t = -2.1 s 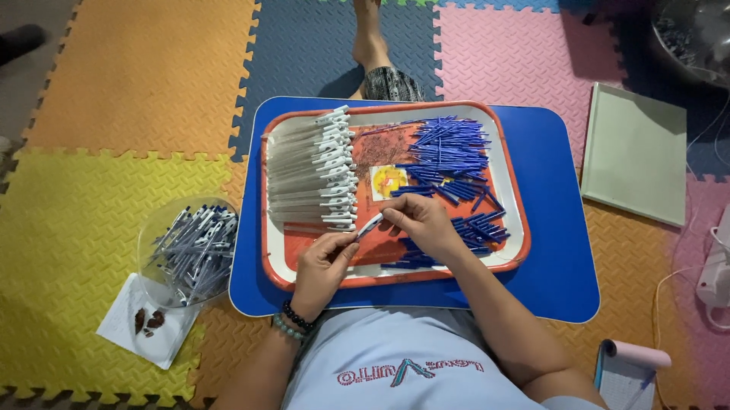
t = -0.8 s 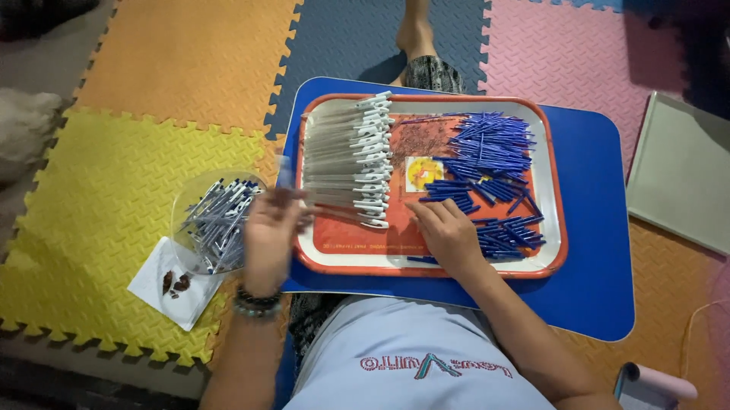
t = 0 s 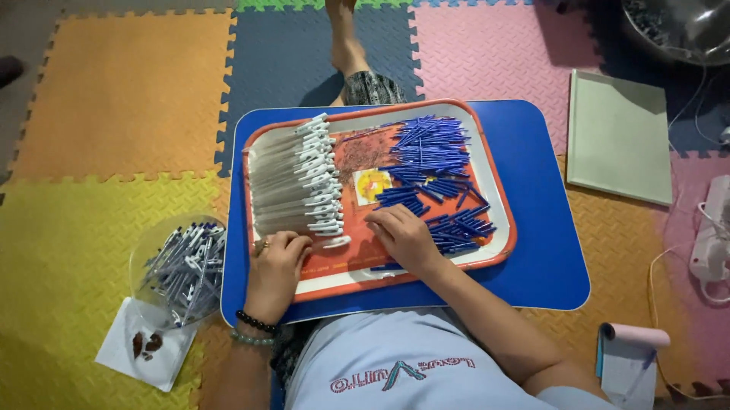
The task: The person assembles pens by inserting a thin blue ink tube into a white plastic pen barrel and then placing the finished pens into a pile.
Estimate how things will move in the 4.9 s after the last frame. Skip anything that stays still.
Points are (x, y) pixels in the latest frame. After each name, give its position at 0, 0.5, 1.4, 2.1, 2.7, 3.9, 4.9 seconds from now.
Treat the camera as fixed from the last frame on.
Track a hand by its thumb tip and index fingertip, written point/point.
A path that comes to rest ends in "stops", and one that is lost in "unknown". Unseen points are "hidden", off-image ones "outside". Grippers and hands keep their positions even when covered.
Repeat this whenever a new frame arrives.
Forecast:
white and clear pen barrel: (317, 246) (353, 237) (355, 239) (357, 244) (355, 242) (347, 235) (355, 241)
thin blue ink tube: hidden hidden hidden hidden hidden (424, 165) (393, 206)
left hand: (312, 247)/(311, 242) (345, 246)/(354, 237) (348, 247)/(356, 241) (350, 250)/(360, 245) (348, 252)/(359, 244) (339, 244)/(349, 235) (346, 249)/(357, 241)
right hand: (370, 222)/(365, 218) (383, 211)/(385, 201) (383, 218)/(383, 214) (384, 224)/(383, 220) (383, 221)/(385, 218) (447, 176)/(446, 171) (408, 194)/(414, 181)

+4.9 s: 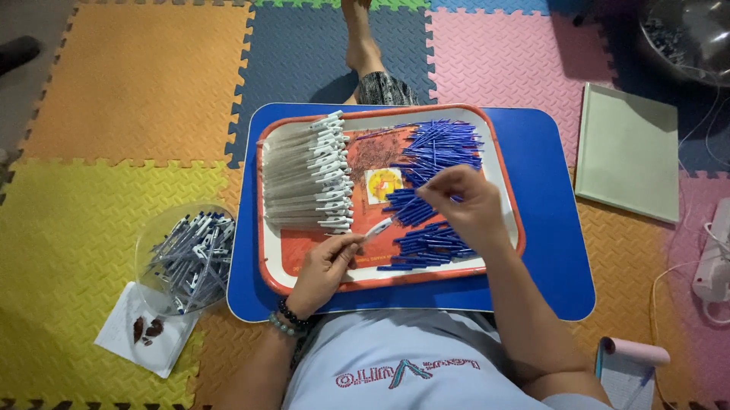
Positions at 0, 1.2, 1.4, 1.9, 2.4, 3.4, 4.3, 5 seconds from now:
white and clear pen barrel: (364, 238) (358, 230) (358, 226) (357, 234) (360, 236) (343, 249) (360, 237) (358, 236)
thin blue ink tube: (406, 205) (365, 214) (364, 210) (363, 220) (365, 225) (433, 184) (418, 193) hidden
short blue pen plunger: hidden (400, 189) (384, 202) (376, 187) (379, 187) hidden hidden (398, 204)
left hand: (355, 245)/(366, 238) (351, 241)/(358, 233) (349, 239)/(357, 232) (349, 240)/(359, 234) (355, 244)/(362, 234) (345, 248)/(350, 241) (351, 249)/(359, 237) (351, 244)/(360, 231)
right hand: (422, 194)/(429, 181) (407, 194)/(403, 188) (394, 205)/(390, 198) (383, 197)/(376, 185) (379, 198)/(381, 187) (453, 166)/(462, 160) (446, 170)/(454, 161) (417, 206)/(409, 195)

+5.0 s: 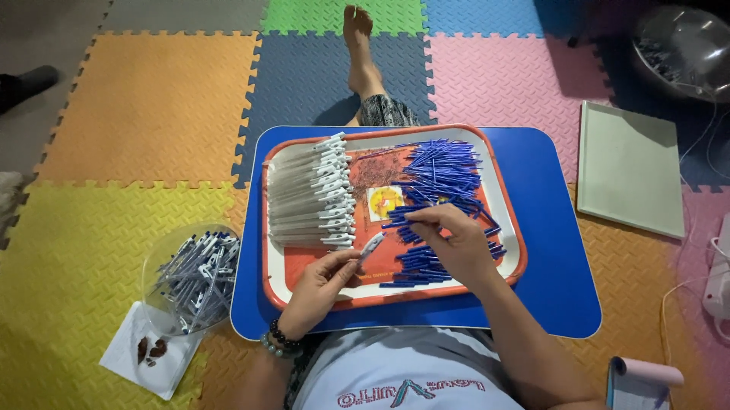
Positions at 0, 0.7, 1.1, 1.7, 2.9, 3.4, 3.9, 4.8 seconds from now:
white and clear pen barrel: hidden hidden hidden hidden (321, 248) (323, 255) (344, 253) (343, 252)
short blue pen plunger: (398, 224) (398, 234) (401, 237) (400, 240) hidden hidden hidden hidden
left hand: (354, 264)/(362, 251) (351, 265)/(360, 253) (352, 267)/(361, 257) (357, 271)/(363, 260) (258, 247)/(259, 241) (323, 256)/(319, 248) (340, 258)/(346, 253) (339, 257)/(344, 252)
right hand: (417, 225)/(408, 215) (414, 231)/(405, 224) (409, 235)/(404, 226) (400, 232)/(402, 235) (369, 246)/(372, 246) (370, 243)/(373, 242) (381, 235)/(381, 233) (380, 237)/(379, 236)

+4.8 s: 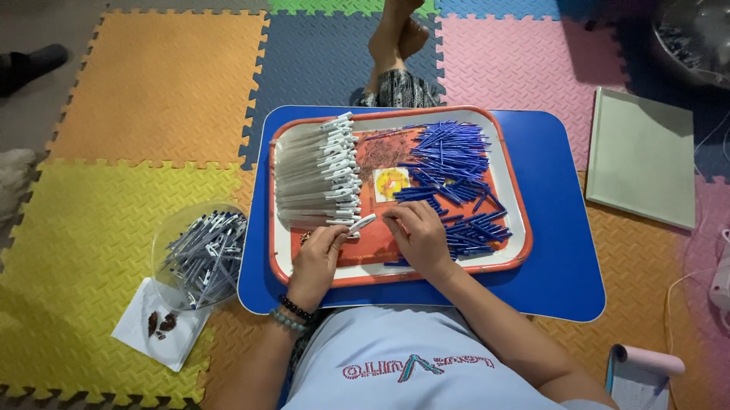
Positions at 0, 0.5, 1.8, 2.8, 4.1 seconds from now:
white and clear pen barrel: (348, 231) (353, 234) (362, 230) (369, 237) (371, 241)
thin blue ink tube: hidden hidden (432, 192) (400, 221) hidden
left hand: (344, 236)/(349, 231) (350, 239)/(355, 234) (357, 236)/(363, 230) (364, 242)/(373, 236) (366, 247)/(376, 240)
right hand: (386, 217)/(385, 216) (382, 221)/(379, 217) (450, 197)/(449, 197) (412, 216)/(404, 210) (417, 219)/(422, 209)

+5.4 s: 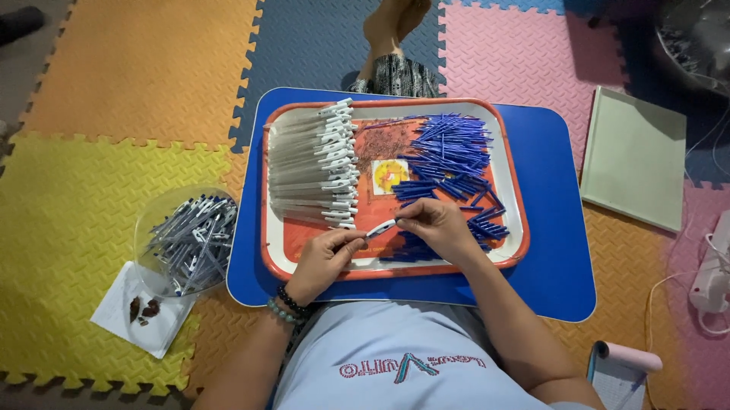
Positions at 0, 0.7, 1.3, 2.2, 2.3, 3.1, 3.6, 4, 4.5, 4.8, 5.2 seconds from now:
white and clear pen barrel: (366, 236) (365, 239) (335, 218) hidden hidden hidden hidden hidden hidden hidden hidden
white and clear pen barrel: hidden hidden hidden (325, 229) (329, 228) (357, 226) (358, 226) (359, 228) (347, 226) (347, 225) (355, 224)
thin blue ink tube: hidden hidden hidden hidden hidden hidden hidden hidden hidden (442, 180) (425, 195)
left hand: (364, 241)/(371, 235) (359, 242)/(369, 240) (331, 229)/(339, 219) (319, 228)/(320, 224) (323, 229)/(324, 223) (352, 231)/(357, 227) (350, 231)/(357, 227) (351, 232)/(360, 228) (342, 231)/(352, 227) stops
right hand: (396, 220)/(395, 214) (393, 223)/(395, 220) (413, 199)/(415, 192) (399, 208)/(403, 205) (399, 211)/(404, 207) (397, 210)/(399, 206) (391, 209)/(391, 208) (391, 209)/(391, 207) (416, 186)/(414, 183) (461, 178)/(463, 175) (437, 192)/(436, 190)

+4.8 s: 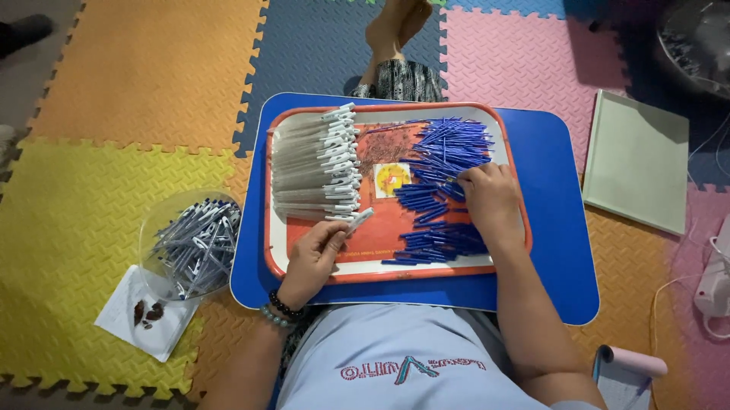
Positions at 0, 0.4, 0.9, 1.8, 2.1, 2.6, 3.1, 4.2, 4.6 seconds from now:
white and clear pen barrel: (348, 228) (356, 226) (356, 227) (361, 235) (360, 234) (346, 230) (360, 235) stops
thin blue ink tube: (443, 183) (426, 198) (415, 208) (405, 212) (403, 215) hidden hidden hidden hidden
left hand: (341, 232)/(350, 228) (346, 233)/(355, 228) (348, 232)/(356, 228) (355, 240)/(363, 234) (353, 236)/(361, 233) (340, 232)/(348, 230) (353, 237)/(362, 232) (354, 240)/(362, 233) (356, 242)/(364, 234)
right hand: (462, 181)/(464, 178) (438, 195)/(437, 193) (434, 206)/(431, 203) (421, 196)/(414, 196) (427, 196)/(435, 184) (429, 217)/(433, 217) (408, 232)/(402, 212) (406, 208)/(402, 195) (397, 217)/(393, 214)

